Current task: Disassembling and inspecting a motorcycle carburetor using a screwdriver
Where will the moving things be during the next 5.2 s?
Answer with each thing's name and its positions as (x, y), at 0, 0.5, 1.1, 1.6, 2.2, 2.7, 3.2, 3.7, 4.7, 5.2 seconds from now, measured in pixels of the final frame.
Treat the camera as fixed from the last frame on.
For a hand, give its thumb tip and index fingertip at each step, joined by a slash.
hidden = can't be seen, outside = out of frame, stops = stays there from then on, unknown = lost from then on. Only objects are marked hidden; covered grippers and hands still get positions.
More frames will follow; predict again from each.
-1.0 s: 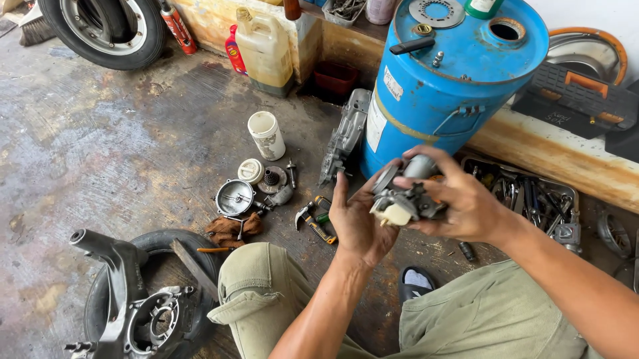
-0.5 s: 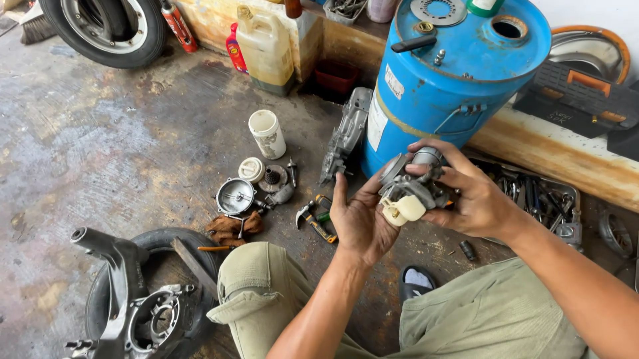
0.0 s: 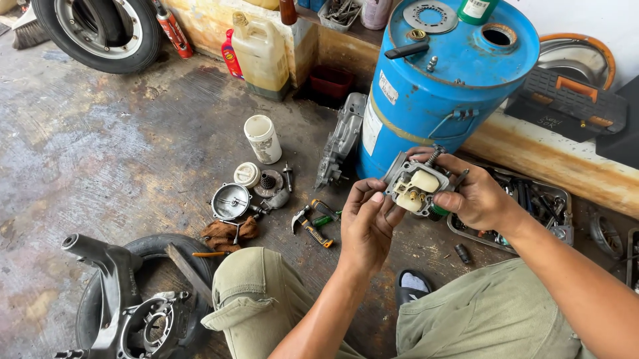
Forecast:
grey metal carburetor with cream float: (416, 185) (416, 181) (417, 180) (409, 199) (375, 176) (352, 172) (358, 173) (342, 170) (372, 178) (381, 184)
large screwdriver with green and black handle: (440, 208) hidden hidden hidden (478, 196) (438, 130) (421, 139) (413, 172) (500, 137) (502, 155)
left hand: (379, 193)/(379, 185) (388, 197)/(385, 189) (384, 193)/(384, 190) (366, 180)/(400, 179) (348, 170)/(377, 162) (325, 168)/(349, 161) (332, 168)/(353, 159) (319, 169)/(334, 156) (355, 176)/(354, 156) (368, 181)/(371, 158)
right hand: (429, 200)/(411, 161) (427, 200)/(415, 159) (423, 203)/(415, 160) (417, 229)/(398, 175) (471, 166)/(455, 170) (555, 141)/(480, 152) (444, 201)/(442, 151) (451, 178)/(452, 175) (439, 181)/(443, 177) (435, 190)/(441, 179)

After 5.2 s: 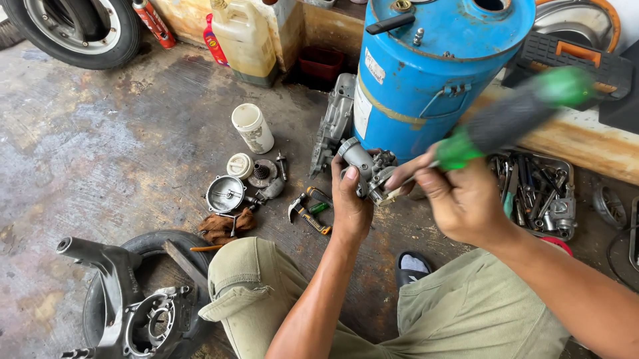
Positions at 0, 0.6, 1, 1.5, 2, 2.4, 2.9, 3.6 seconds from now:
grey metal carburetor with cream float: (367, 172) (361, 172) (362, 171) (355, 166) (287, 160) (242, 175) (298, 185) (182, 210)
large screwdriver with green and black handle: (484, 135) (488, 130) (511, 125) (479, 118) (396, 151) (339, 210) (333, 224) (312, 223)
left hand: (352, 170)/(356, 146) (347, 169)/(347, 149) (343, 165)/(344, 147) (327, 157)/(346, 148) (257, 156)/(275, 149) (204, 172)/(224, 163) (275, 176)/(275, 173) (142, 216)/(168, 184)
right hand: (419, 175)/(423, 164) (424, 166)/(423, 162) (439, 164)/(438, 159) (429, 161)/(429, 154) (396, 185)/(396, 171) (366, 228)/(355, 205) (349, 242)/(352, 224) (252, 201)/(252, 197)

